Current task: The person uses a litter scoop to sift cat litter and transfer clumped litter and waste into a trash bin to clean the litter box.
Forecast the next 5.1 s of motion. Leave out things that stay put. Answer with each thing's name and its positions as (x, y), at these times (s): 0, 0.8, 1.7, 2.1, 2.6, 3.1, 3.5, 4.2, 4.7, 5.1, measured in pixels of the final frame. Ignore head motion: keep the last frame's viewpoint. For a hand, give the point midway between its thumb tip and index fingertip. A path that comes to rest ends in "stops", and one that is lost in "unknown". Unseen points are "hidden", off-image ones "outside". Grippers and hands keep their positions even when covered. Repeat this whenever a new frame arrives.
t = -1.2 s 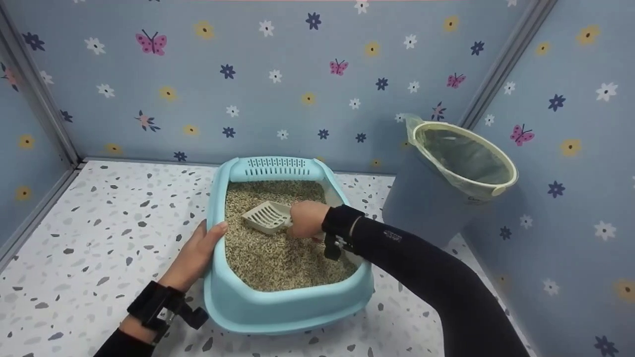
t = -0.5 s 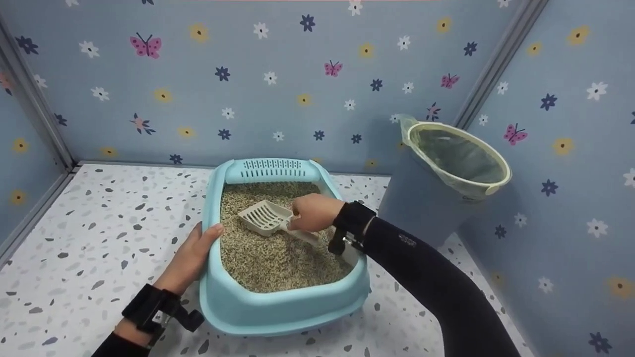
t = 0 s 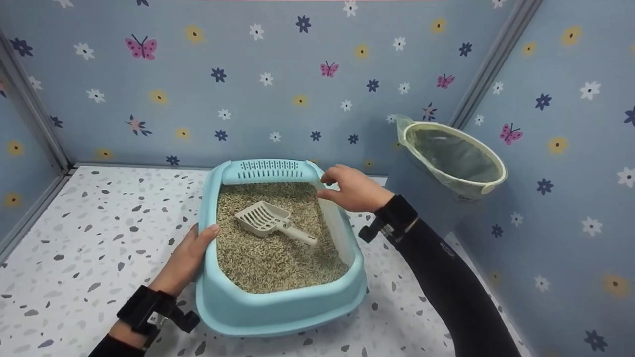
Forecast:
light blue litter box: (279, 248) (279, 248) (279, 248) (278, 247) (271, 245) (275, 245) (266, 244) (270, 245) (262, 241) (265, 239)
left hand: (211, 217) (161, 213) (206, 223) (209, 222) (206, 213) (204, 243) (188, 229) (173, 237) (167, 202) (168, 211)
right hand: (312, 186) (364, 212) (336, 203) (328, 206) (329, 211) (328, 185) (334, 200) (346, 186) (360, 209) (357, 215)

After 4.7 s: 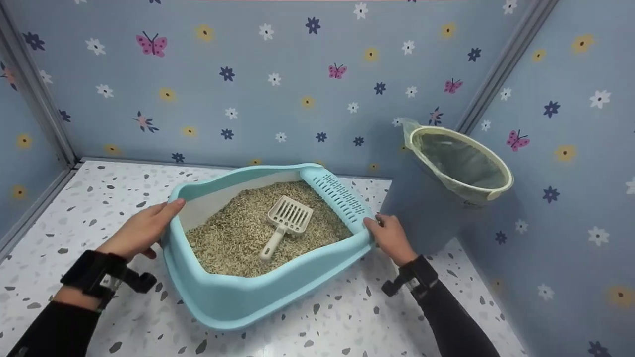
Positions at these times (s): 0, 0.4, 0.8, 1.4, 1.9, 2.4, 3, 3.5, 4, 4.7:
light blue litter box: (264, 241) (268, 239) (269, 237) (267, 230) (270, 230) (264, 231) (268, 231) (270, 232) (278, 235) hidden
left hand: (172, 199) (173, 208) (181, 231) (175, 206) (174, 236) (160, 212) (191, 228) (195, 215) (209, 215) unknown
right hand: (363, 212) (360, 218) (353, 210) (357, 235) (346, 199) (354, 220) (337, 204) (338, 212) (338, 221) unknown

